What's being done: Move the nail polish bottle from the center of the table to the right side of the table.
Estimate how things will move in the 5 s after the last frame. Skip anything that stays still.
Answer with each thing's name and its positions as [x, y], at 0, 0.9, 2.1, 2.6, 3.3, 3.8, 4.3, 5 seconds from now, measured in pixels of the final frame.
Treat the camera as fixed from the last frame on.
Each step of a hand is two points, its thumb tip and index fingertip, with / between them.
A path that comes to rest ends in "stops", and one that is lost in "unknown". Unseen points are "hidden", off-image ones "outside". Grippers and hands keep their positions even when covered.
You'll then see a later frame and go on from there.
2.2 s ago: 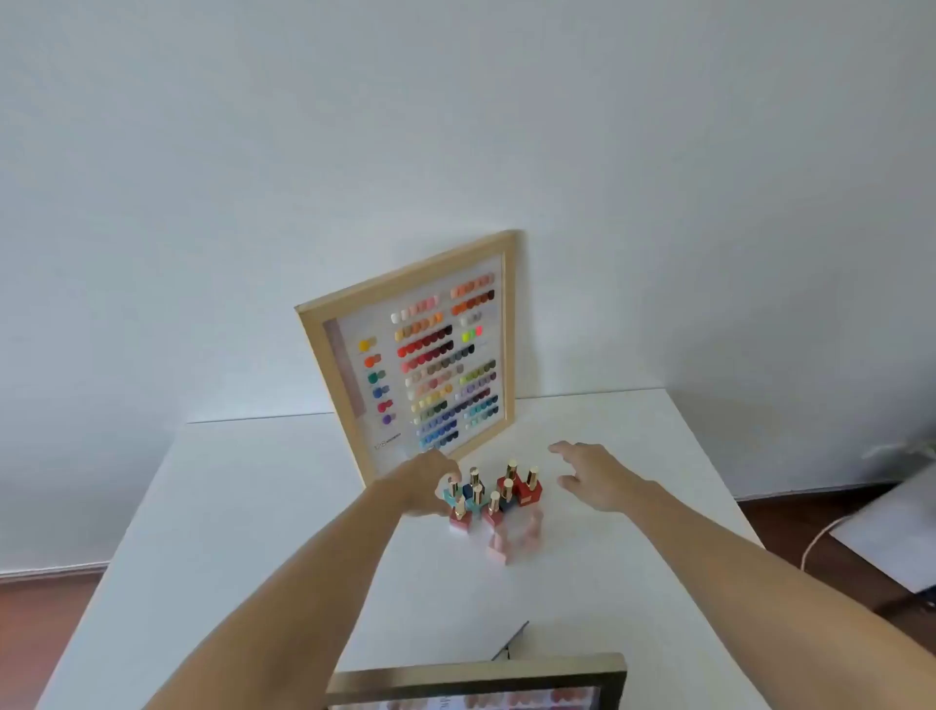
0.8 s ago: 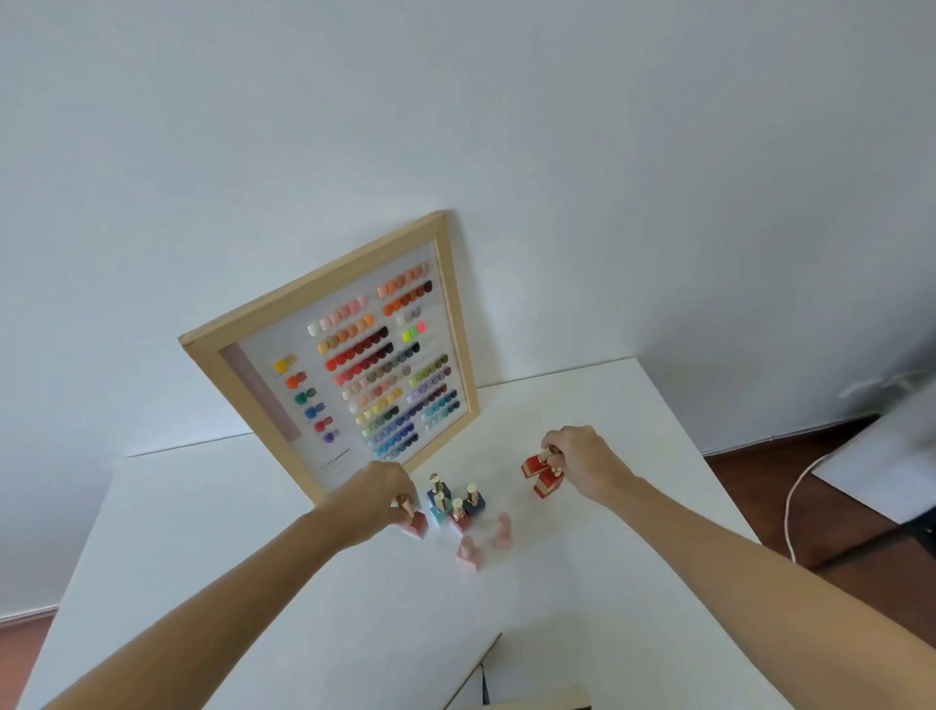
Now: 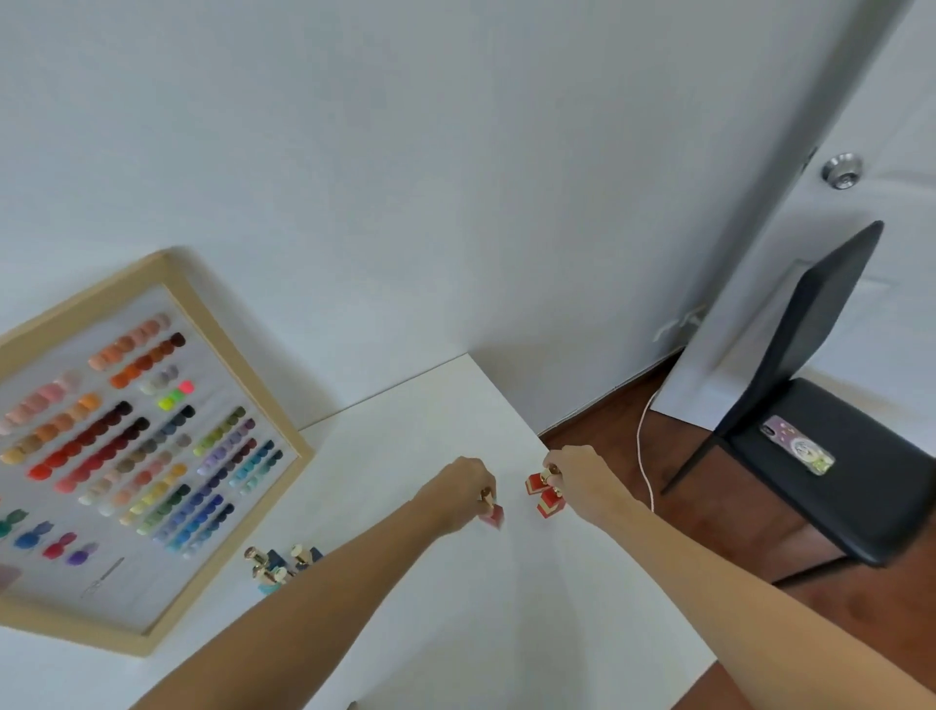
dusty rose nail polish bottle: [493, 514] [521, 504] stops
teal nail polish bottle: [269, 584] [269, 584] [269, 584] [265, 592] [257, 568] [398, 526] [521, 558] [534, 528]
navy nail polish bottle: [272, 562] [272, 562] [272, 562] [268, 571] [249, 556] [398, 506] [519, 542] hidden
navy nail polish bottle: [310, 558] [310, 558] [310, 558] [312, 556] [312, 548] [471, 525] [585, 534] [574, 517]
dark red nail polish bottle: [297, 584] [297, 584] [297, 584] [296, 583] [303, 563] [457, 529] [571, 535] [553, 508]
left hand: [490, 510]/[487, 499] [521, 499]/[517, 492] [260, 568]/[271, 531] [269, 571]/[275, 559] [243, 557]/[249, 543] [388, 511]/[392, 503] [524, 542]/[526, 531] [530, 513]/[533, 516]
right hand: [554, 470]/[551, 469] [550, 481]/[547, 476] [377, 531]/[368, 515] [288, 580]/[283, 559] [301, 541]/[305, 531] [471, 522]/[472, 523] [579, 526]/[583, 530] [558, 498]/[564, 499]

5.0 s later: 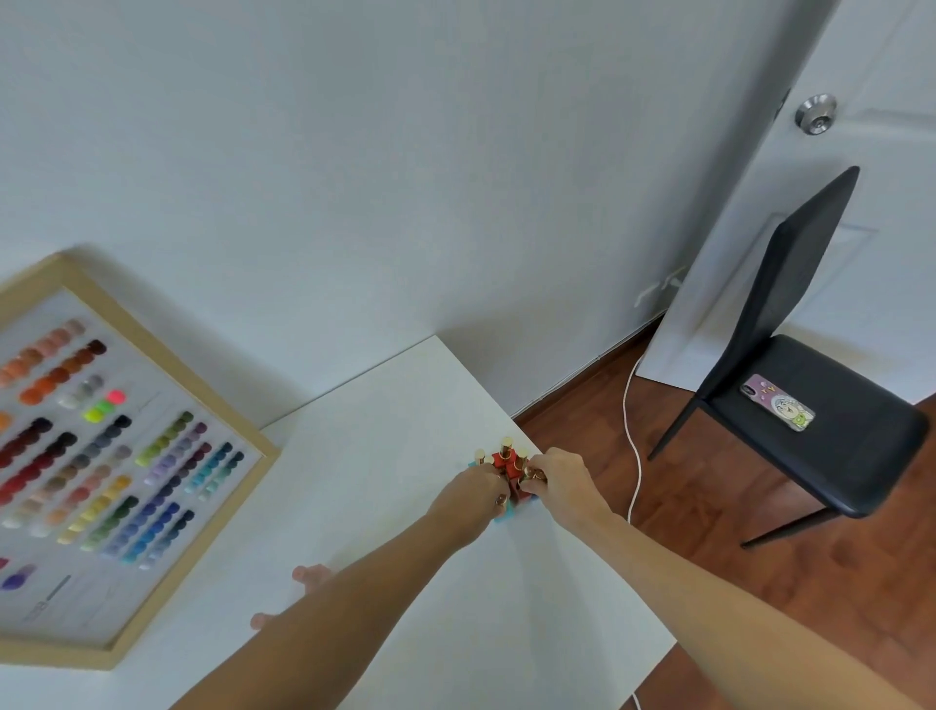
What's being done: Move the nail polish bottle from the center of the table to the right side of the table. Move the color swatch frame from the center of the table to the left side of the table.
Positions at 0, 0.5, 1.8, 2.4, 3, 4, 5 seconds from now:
pale pink nail polish bottle: [265, 622] hidden [285, 632] [442, 571] [524, 527] stops
pale pink nail polish bottle: [312, 577] [312, 577] [330, 589] [521, 559] [556, 518] [552, 539] [541, 585]
left hand: [497, 497]/[502, 499] [485, 512]/[494, 489] [264, 617]/[280, 600] [438, 553]/[443, 542] [521, 516]/[518, 508] [431, 534]/[411, 507] outside
right hand: [526, 479]/[533, 480] [542, 482]/[528, 464] [330, 572]/[324, 579] [538, 545]/[535, 555] [571, 500]/[567, 507] [545, 532]/[539, 530] outside

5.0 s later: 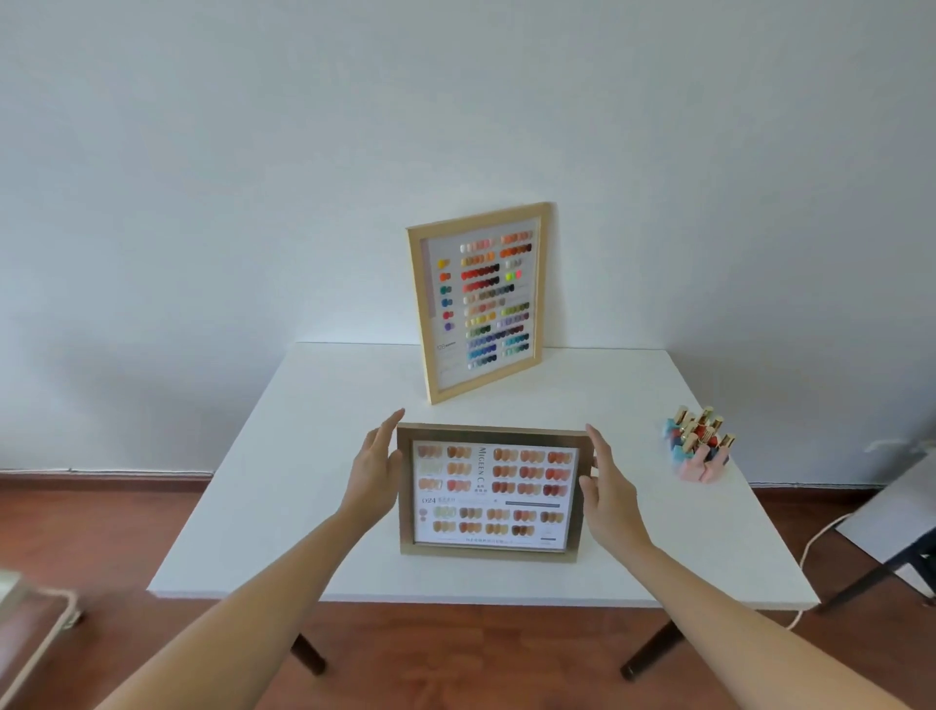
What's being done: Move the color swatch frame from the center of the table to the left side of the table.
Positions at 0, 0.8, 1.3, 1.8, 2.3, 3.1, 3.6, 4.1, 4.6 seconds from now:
small bronze color swatch frame: [491, 492] [452, 455] [344, 430] [284, 420] stops
left hand: [395, 448]/[402, 411] [349, 438]/[365, 400] [225, 435]/[237, 390] [166, 425]/[181, 384] [167, 420]/[173, 380] [243, 367]/[211, 328] [414, 324]/[398, 292] [424, 316]/[420, 273] [415, 296]/[417, 255]
right hand: [583, 473]/[588, 427] [530, 421]/[523, 379] [415, 381]/[395, 343] [350, 372]/[330, 338] [343, 374]/[326, 338] [376, 349]/[377, 301] [533, 326]/[547, 289] [546, 302]/[560, 279] [545, 291]/[555, 262]

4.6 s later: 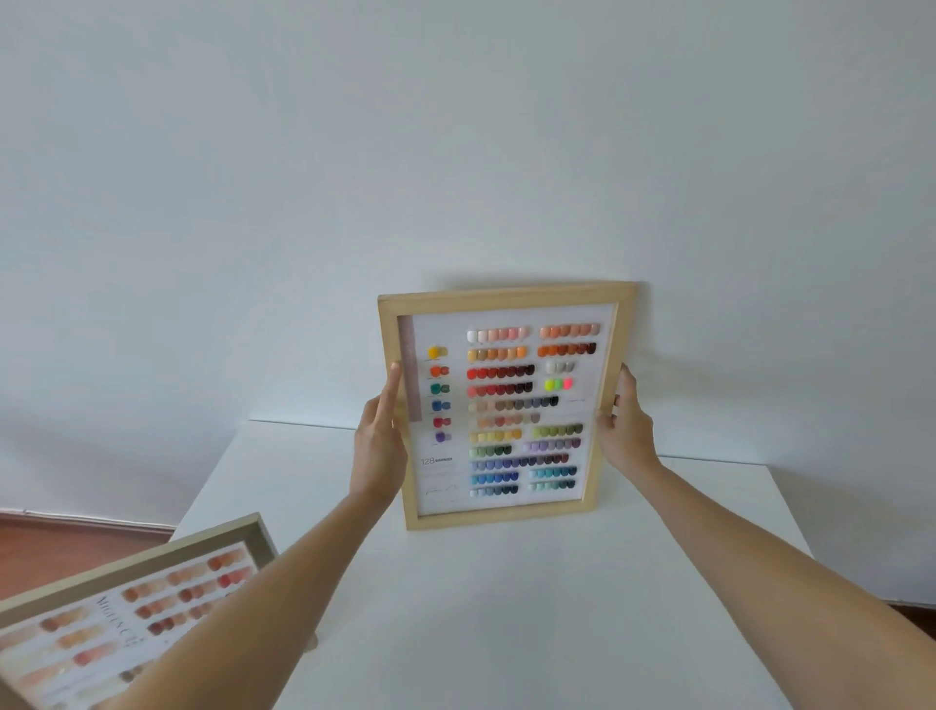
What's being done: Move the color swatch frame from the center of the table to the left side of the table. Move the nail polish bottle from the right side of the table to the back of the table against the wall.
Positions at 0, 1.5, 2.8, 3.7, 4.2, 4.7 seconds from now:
pair of red nail polish bottles: [866, 689] [866, 689] [861, 680] [781, 488] [758, 467] [756, 469]
light blue nail polish bottle: [799, 658] [799, 658] [806, 655] [726, 478] [731, 459] [728, 457]
large wooden color swatch frame: [505, 405] [491, 380] stops
left hand: [392, 418]/[395, 363] [529, 472]/[538, 411] [816, 638]/[825, 637] [723, 467]/[731, 466] [721, 449]/[735, 448] [745, 485]/[750, 462]
right hand: [601, 409]/[620, 363] [787, 507]/[790, 459] [870, 663]/[857, 644] [802, 477]/[793, 472] [778, 452]/[765, 445] [798, 479]/[790, 456]

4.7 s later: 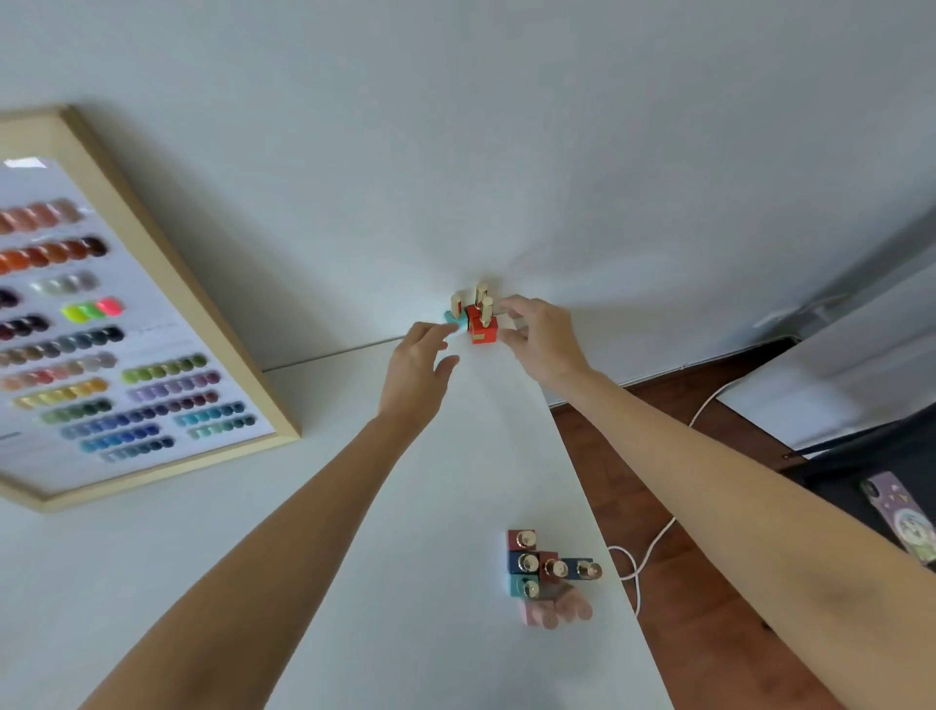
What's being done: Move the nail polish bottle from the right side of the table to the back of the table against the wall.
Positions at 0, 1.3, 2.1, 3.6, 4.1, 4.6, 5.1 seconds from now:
teal nail polish bottle: [524, 586] [480, 599] [431, 610] [423, 464] [462, 347] [459, 334] [459, 336]
navy nail polish bottle: [522, 562] [522, 562] [520, 569] [490, 463] [517, 318] [503, 314] [500, 314]
navy nail polish bottle: [579, 568] [565, 509] [524, 585] [493, 485] [523, 332] [506, 326] [503, 326]
left hand: [450, 358]/[454, 329] [472, 608]/[484, 591] [419, 621]/[434, 604] [409, 463]/[415, 446] [454, 344]/[457, 332] [450, 321]/[457, 313] [450, 328]/[454, 311]
right hand: [504, 333]/[497, 307] [596, 522]/[589, 506] [549, 597]/[523, 580] [517, 483]/[515, 470] [544, 311]/[535, 313] [519, 306]/[508, 306] [512, 308]/[498, 303]

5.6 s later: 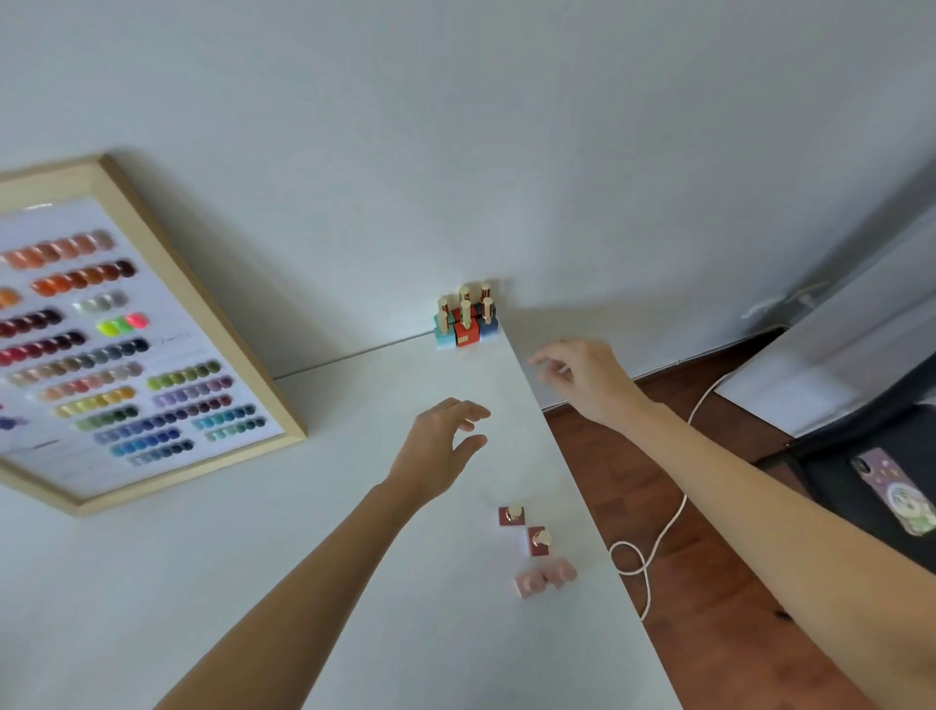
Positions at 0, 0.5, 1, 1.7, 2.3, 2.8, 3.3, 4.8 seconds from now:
dusty rose nail polish bottle: [512, 515] [513, 525] [517, 556] [516, 554] [488, 549] [485, 545] [426, 448] [405, 349]
dark red nail polish bottle: [538, 540] [538, 540] [539, 546] [532, 548] [503, 541] [501, 534] [438, 432] [401, 331]
pale pink nail polish bottle: [529, 584] [529, 584] [529, 584] [529, 584] [527, 579] [524, 574] [487, 446] [423, 331]
pale pink nail polish bottle: [560, 574] [566, 580] [566, 610] [532, 615] [526, 608] [525, 600] [488, 464] [423, 342]
left hand: [481, 436]/[487, 414] [520, 527]/[525, 528] [513, 555]/[541, 535] [512, 544]/[527, 547] [481, 536]/[497, 535] [478, 538]/[495, 536] [420, 440]/[430, 442] [413, 368]/[389, 338]
right hand: [547, 369]/[534, 364] [568, 581]/[564, 562] [578, 619]/[570, 618] [543, 620]/[542, 616] [517, 615]/[535, 587] [532, 575]/[525, 580] [499, 437]/[496, 434] [428, 323]/[422, 308]

